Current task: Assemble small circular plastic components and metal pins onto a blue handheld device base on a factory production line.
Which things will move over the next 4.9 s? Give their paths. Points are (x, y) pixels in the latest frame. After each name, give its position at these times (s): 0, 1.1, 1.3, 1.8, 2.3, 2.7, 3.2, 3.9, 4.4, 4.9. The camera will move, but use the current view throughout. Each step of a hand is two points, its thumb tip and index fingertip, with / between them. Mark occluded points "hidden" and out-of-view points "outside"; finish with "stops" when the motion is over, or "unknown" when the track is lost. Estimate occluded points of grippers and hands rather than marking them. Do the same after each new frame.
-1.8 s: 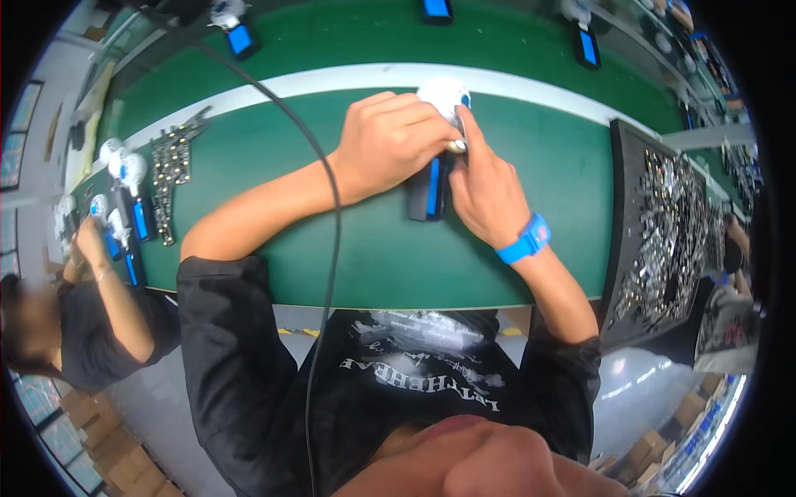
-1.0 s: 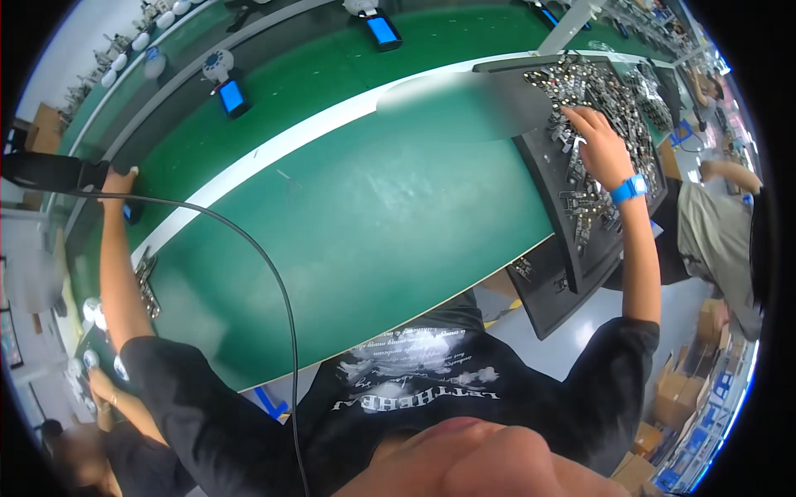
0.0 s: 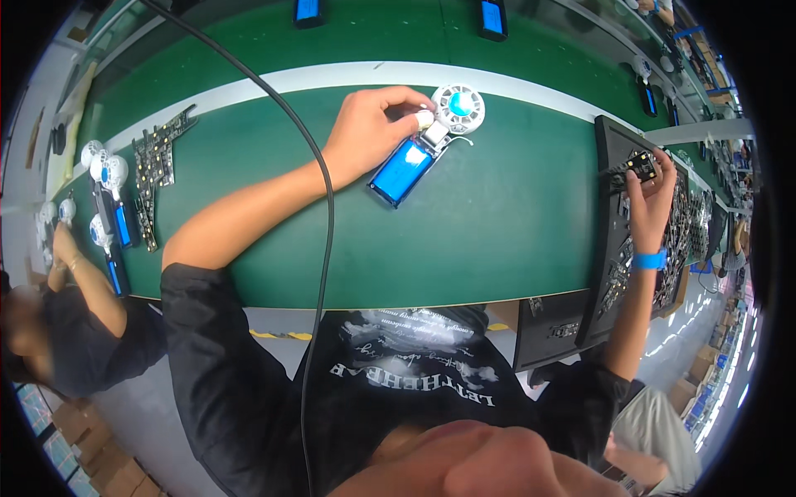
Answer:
handheld fan with white head and blue battery: (428, 144) (413, 162) (415, 167) (417, 141) hidden hidden hidden hidden hidden hidden
handheld fan with white head and blue battery: (307, 9) (307, 9) (307, 9) (307, 9) (152, 37) (313, 55) (400, 116) (387, 132) (390, 149) (389, 147)
small black circuit board: (634, 168) (451, 154) (451, 160) (455, 142) hidden hidden hidden hidden hidden hidden
small black circuit board: hidden hidden hidden hidden hidden hidden hidden (458, 137) (431, 120) (432, 122)
left hand: (423, 126)/(426, 102) (423, 142)/(430, 132) (430, 148)/(432, 141) (421, 109)/(436, 89) (167, 17)/outside (329, 52)/(308, 47) (400, 89)/(408, 84) (404, 114)/(409, 105) (406, 122)/(407, 113) (408, 126)/(404, 122)
right hand: (625, 176)/(634, 152) (454, 174)/(448, 115) (458, 179)/(449, 122) (480, 172)/(460, 114) (640, 240)/(649, 200) (630, 200)/(640, 175) (631, 196)/(629, 166) (479, 103)/(429, 96) (440, 102)/(407, 92) (440, 108)/(409, 96)

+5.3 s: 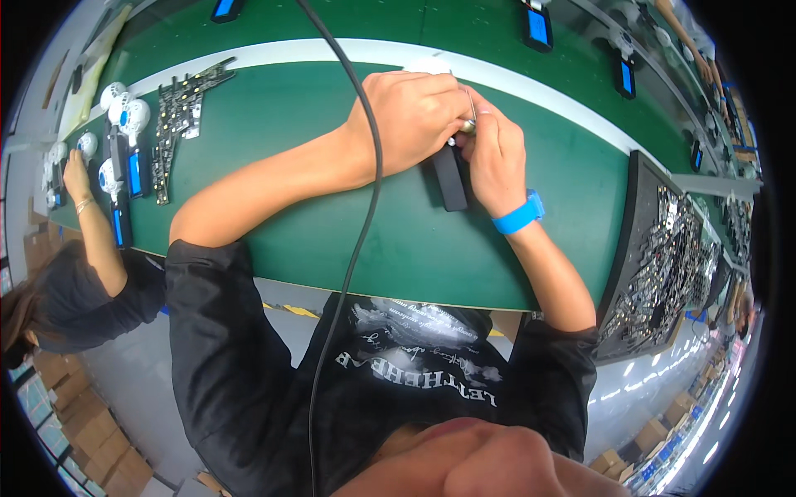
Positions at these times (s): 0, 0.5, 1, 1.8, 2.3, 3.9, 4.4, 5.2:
handheld fan with white head and blue battery: (443, 139) (435, 46) hidden hidden hidden hidden hidden hidden
handheld fan with white head and blue battery: (225, 6) (225, 6) (223, 0) (443, 101) (447, 101) (459, 126) (460, 130) hidden
handheld fan with white head and blue battery: (536, 17) (536, 17) (536, 17) (536, 17) (536, 17) (536, 17) (536, 17) (287, 5)
small black circuit board: (474, 122) (487, 50) hidden hidden hidden hidden hidden hidden
small black circuit board: hidden hidden hidden (644, 192) (519, 122) (486, 139) (485, 142) hidden
left hand: (460, 121)/(458, 113) (452, 31)/(442, 17) (237, 7)/(215, 11) (428, 90)/(406, 72) (430, 71)/(427, 55) (464, 115)/(461, 110) (476, 100)/(475, 81) outside
right hand: (488, 106)/(456, 93) (523, 118)/(507, 95) (667, 260)/(674, 232) (641, 191)/(648, 190) (506, 134)/(517, 118) (486, 150)/(485, 95) (494, 162)/(479, 107) (658, 250)/(659, 218)

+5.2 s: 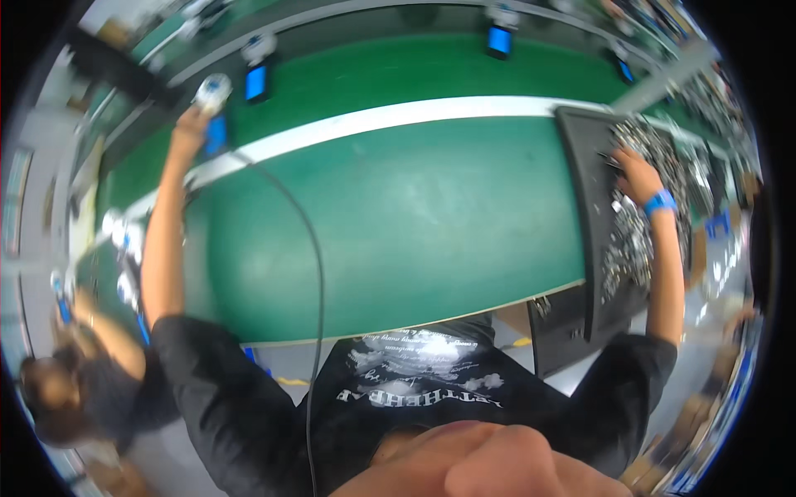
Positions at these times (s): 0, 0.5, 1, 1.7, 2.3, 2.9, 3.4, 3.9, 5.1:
handheld fan with white head and blue battery: (214, 116) (319, 168) (305, 195) (276, 203) (179, 75) hidden hidden hidden hidden
handheld fan with white head and blue battery: (256, 68) (256, 68) (256, 68) (256, 68) (293, 116) (319, 149) (359, 167) (351, 178) (336, 184)
small black circuit board: hidden (615, 153) (381, 160) (357, 170) hidden hidden hidden hidden hidden
small black circuit board: hidden hidden hidden hidden hidden (615, 184) (614, 146) (390, 151) (376, 162)
left hand: (203, 108)/(200, 110) (339, 143)/(341, 136) (343, 164)/(345, 152) (329, 174)/(333, 166) (184, 61)/(168, 59) (309, 141)/(304, 131) (362, 150)/(369, 139) (366, 158)/(371, 147) (358, 165)/(354, 159)
right hand: (627, 183)/(614, 152) (607, 167)/(603, 138) (373, 170)/(364, 125) (358, 188)/(338, 147) (559, 174)/(554, 134) (624, 198)/(612, 160) (609, 158)/(615, 121) (388, 157)/(374, 117) (389, 180)/(369, 130)

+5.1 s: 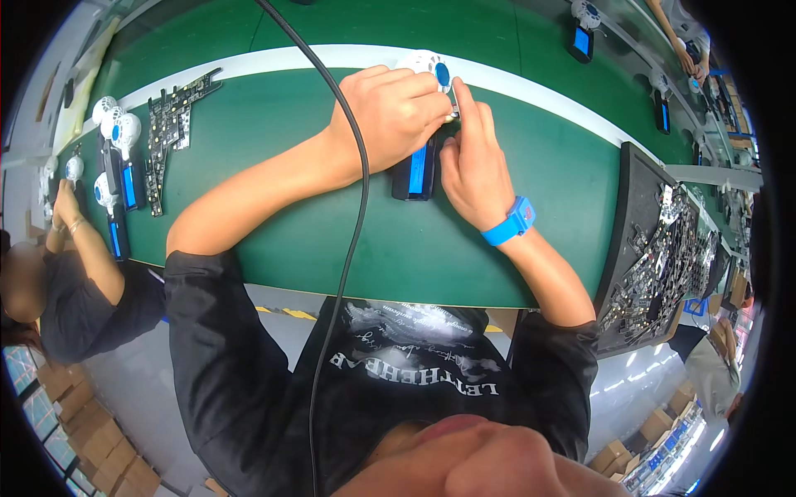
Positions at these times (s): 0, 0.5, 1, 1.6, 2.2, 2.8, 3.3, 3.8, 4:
handheld fan with white head and blue battery: (420, 127) (475, 74) hidden hidden hidden hidden hidden hidden hidden
handheld fan with white head and blue battery: outside outside outside (505, 158) (499, 153) (507, 166) (477, 166) (461, 163) (467, 171)
small black circuit board: (455, 118) (479, 66) hidden hidden hidden hidden hidden hidden hidden
small black circuit board: hidden hidden (633, 247) (527, 175) (489, 144) (488, 157) (487, 159) (484, 161) (488, 153)
left hand: (437, 114)/(438, 106) (448, 36)/(440, 28) outside (457, 111)/(462, 103) (462, 126)/(473, 114) (471, 139)/(473, 128) (467, 142)/(470, 136) stops
right hand: (459, 142)/(462, 83) (524, 171)/(536, 116) (634, 270)/(643, 240) (532, 184)/(536, 131) (492, 146)/(498, 97) (487, 156)/(496, 110) (489, 161)/(488, 114) (488, 163)/(479, 117) (491, 164)/(475, 120)

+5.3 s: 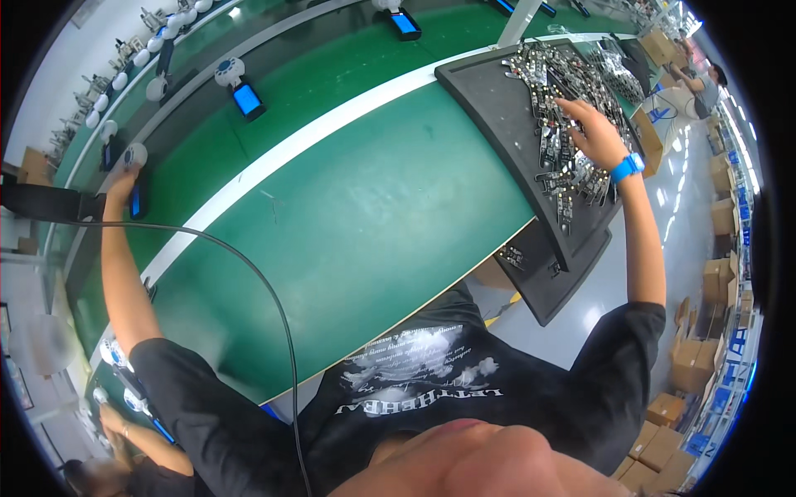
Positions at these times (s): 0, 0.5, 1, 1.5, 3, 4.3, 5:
handheld fan with white head and blue battery: (134, 180) (254, 207) (272, 233) (268, 238) (180, 128) hidden hidden
handheld fan with white head and blue battery: (240, 89) (240, 89) (240, 89) (240, 89) (240, 89) (269, 232) (255, 248)
small black circuit board: hidden hidden (311, 197) (302, 200) (205, 117) hidden hidden
small black circuit board: hidden hidden hidden hidden hidden (319, 175) (297, 200)
left hand: (139, 161)/(135, 163) (270, 195)/(251, 190) (274, 207)/(273, 202) (277, 216)/(273, 206) (180, 133)/(178, 125) (276, 203)/(281, 187) (280, 211)/(274, 205)
right hand: (575, 132)/(557, 102) (556, 94)/(543, 85) (312, 198)/(281, 165) (300, 210)/(270, 165) (438, 152)/(412, 107) (329, 184)/(295, 154) (306, 214)/(280, 186)

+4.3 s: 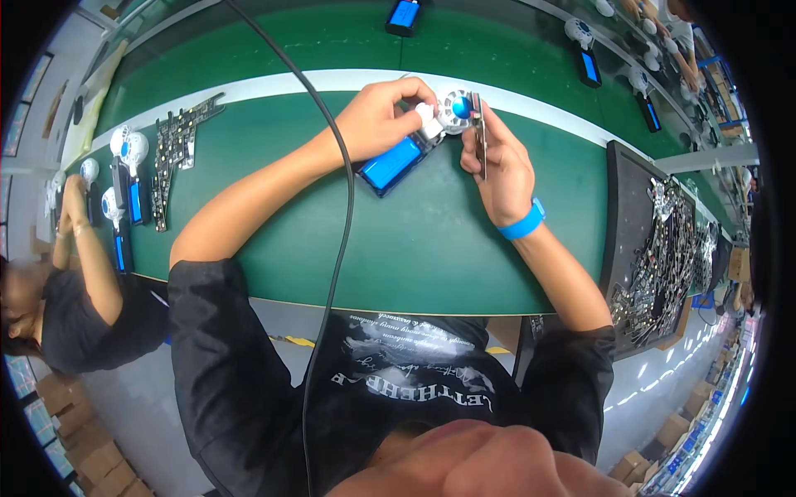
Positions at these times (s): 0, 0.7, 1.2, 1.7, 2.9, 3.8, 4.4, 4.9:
handheld fan with white head and blue battery: (419, 142) (413, 150) (404, 150) (440, 65) hidden hidden hidden hidden
handheld fan with white head and blue battery: (404, 12) (404, 12) (404, 12) (404, 12) (418, 122) (407, 128) (414, 146) (411, 147)
small black circuit board: (480, 134) (448, 137) (439, 143) (465, 65) hidden hidden hidden hidden
small black circuit board: hidden hidden hidden hidden (582, 208) (499, 171) (454, 152) (453, 155)
left hand: (420, 122)/(435, 113) (428, 132)/(428, 123) (415, 137)/(414, 126) (440, 43)/(433, 38) (411, 97)/(418, 91) (418, 119)/(428, 110) (422, 137)/(426, 126) (428, 143)/(433, 131)
right hand: (485, 150)/(471, 99) (448, 155)/(441, 113) (448, 160)/(434, 116) (508, 167)/(503, 112) (606, 184)/(605, 182) (518, 189)/(517, 159) (460, 149)/(450, 118) (454, 155)/(444, 120)

